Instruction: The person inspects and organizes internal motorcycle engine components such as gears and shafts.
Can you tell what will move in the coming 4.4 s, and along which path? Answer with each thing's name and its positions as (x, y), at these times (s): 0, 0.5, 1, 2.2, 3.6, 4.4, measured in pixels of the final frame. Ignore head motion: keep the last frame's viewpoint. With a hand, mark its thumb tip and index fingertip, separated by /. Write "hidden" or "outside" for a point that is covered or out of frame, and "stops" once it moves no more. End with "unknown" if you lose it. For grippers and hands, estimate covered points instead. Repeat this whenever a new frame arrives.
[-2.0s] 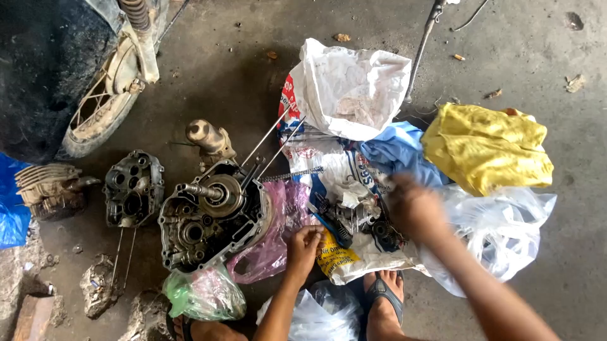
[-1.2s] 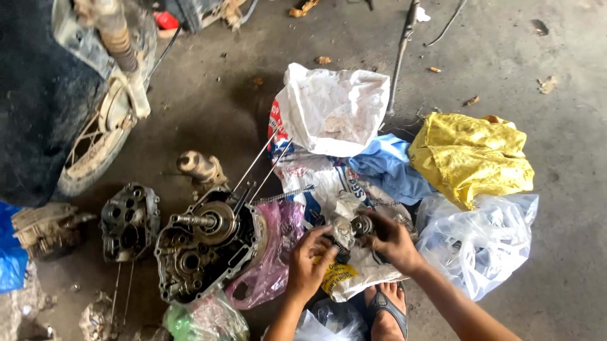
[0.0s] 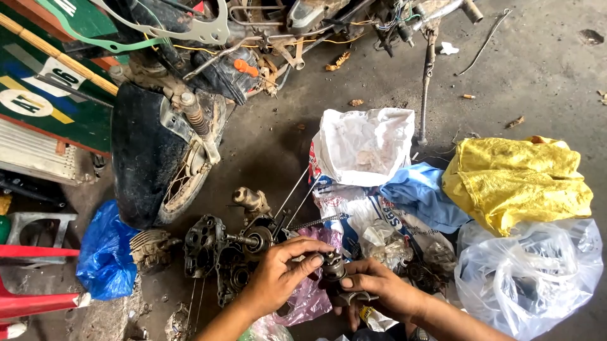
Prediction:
metal gear shift drum with forks: (337, 276) (334, 275) (333, 271) outside outside outside
left hand: (320, 261)/(328, 250) (320, 261)/(328, 252) (318, 258)/(325, 248) outside/(108, 311) (57, 329)/(104, 314) outside
right hand: (345, 280)/(331, 293) (346, 280)/(332, 294) (345, 276)/(330, 292) outside (140, 299)/outside (113, 325)/outside

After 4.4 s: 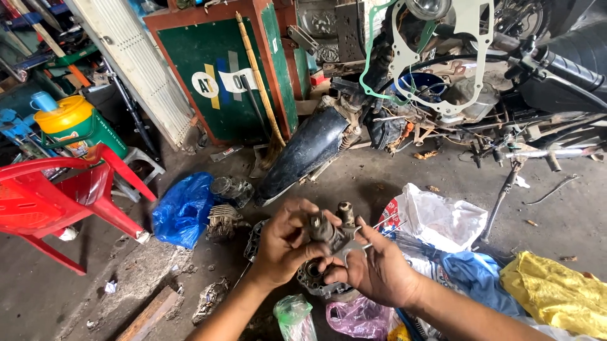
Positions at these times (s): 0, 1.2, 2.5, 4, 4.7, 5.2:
metal gear shift drum with forks: (334, 237) (340, 256) (343, 255) (330, 239) (327, 244) (307, 258)
left hand: (321, 246)/(314, 208) (338, 272)/(342, 237) (339, 266)/(331, 249) (326, 256)/(324, 241) (304, 262)/(314, 253) (293, 260)/(302, 257)
right hand: (359, 217)/(320, 230) (362, 232)/(337, 230) (360, 242)/(321, 218) (345, 238)/(339, 230) (348, 243)/(342, 233) unknown

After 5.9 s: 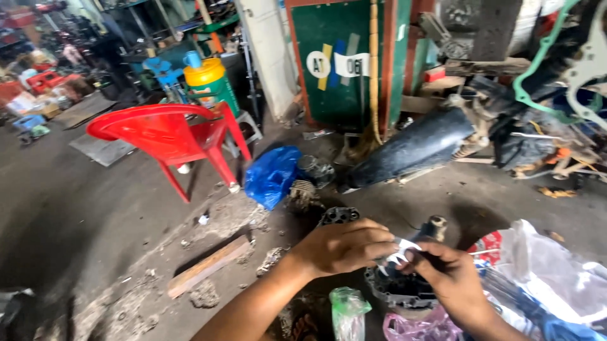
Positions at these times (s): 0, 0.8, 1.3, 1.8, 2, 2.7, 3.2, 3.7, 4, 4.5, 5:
metal gear shift drum with forks: (400, 256) (408, 254) (403, 253) (399, 236) (400, 231) (337, 215) (339, 217) (339, 219) (343, 223) (327, 231) (332, 232)
left hand: (381, 259)/(393, 247) (381, 258)/(407, 248) (385, 252)/(404, 237) (384, 266)/(382, 221) (384, 259)/(385, 230) (348, 231)/(316, 201) (314, 191)/(353, 190) (323, 190)/(352, 198) (329, 202)/(348, 206) (317, 211)/(333, 215) (324, 211)/(337, 216)
right hand: (415, 260)/(407, 253) (422, 262)/(415, 252) (422, 238)/(413, 237) (446, 223)/(440, 221) (416, 252)/(414, 244) (375, 227)/(377, 216) (370, 210)/(365, 223) (380, 218)/(374, 225) (371, 220)/(366, 223) (355, 231)/(353, 235) (356, 232)/(353, 234)

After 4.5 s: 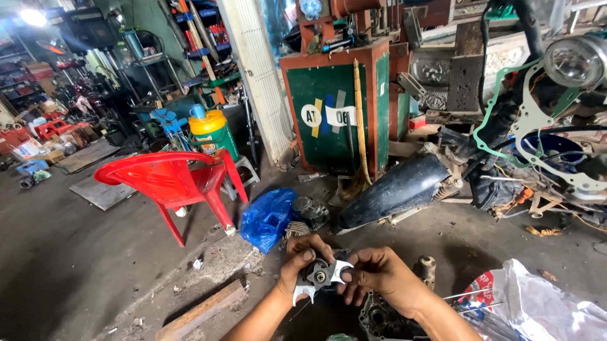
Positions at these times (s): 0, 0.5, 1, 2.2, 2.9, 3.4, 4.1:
metal gear shift drum with forks: (320, 276) (325, 276) (325, 247) (338, 252) (346, 259) (357, 252) (350, 272)
left hand: (310, 255)/(326, 259) (317, 255)/(329, 260) (306, 230)/(323, 238) (320, 234)/(338, 245) (325, 238)/(340, 249) (354, 260)/(340, 242) (332, 264)/(346, 263)
right hand: (347, 275)/(345, 279) (348, 275)/(345, 278) (355, 266)/(366, 257) (332, 307)/(350, 300) (348, 307)/(354, 286) (369, 296)/(378, 289) (379, 274)/(373, 244)

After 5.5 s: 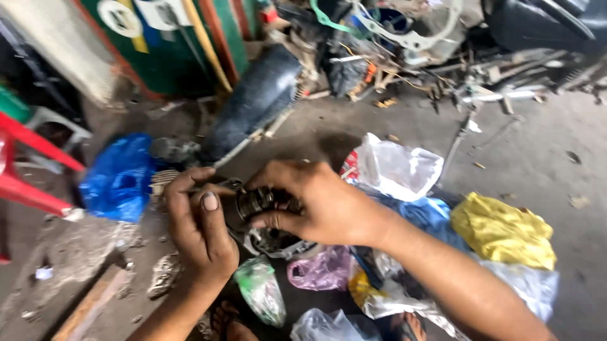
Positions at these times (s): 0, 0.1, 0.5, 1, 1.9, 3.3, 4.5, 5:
metal gear shift drum with forks: (251, 206) (268, 199) (307, 190) (391, 217) (375, 184) stops
small crumpled translucent plastic bag: (387, 267) (387, 267) (387, 267) (387, 267) (387, 267) (405, 212) (406, 241) (406, 241)
left hand: (209, 196)/(205, 173) (233, 194)/(227, 175) (311, 197)/(297, 169) (338, 259)/(346, 237) (320, 300)/(329, 290) (322, 311)/(323, 297) (400, 249)/(407, 249) unknown
right hand: (259, 229)/(256, 194) (274, 217)/(274, 180) (333, 178)/(337, 165) (400, 214)/(403, 211) (436, 276)/(435, 263) (398, 239)/(398, 231) (341, 291)/(339, 276) (316, 272)/(309, 256)

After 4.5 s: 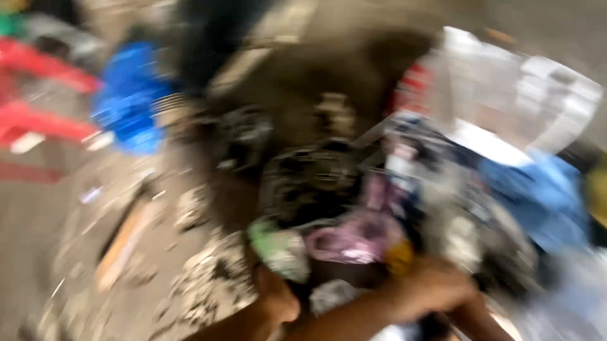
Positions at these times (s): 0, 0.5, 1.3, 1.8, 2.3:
white woven sack with red and blue print: (493, 128) (493, 128) (493, 128) (525, 106) (558, 91)
right hand: (360, 272)/(360, 253) (331, 250)/(324, 230) (393, 207)/(390, 181) (555, 107)/(598, 88) (575, 138)/outside

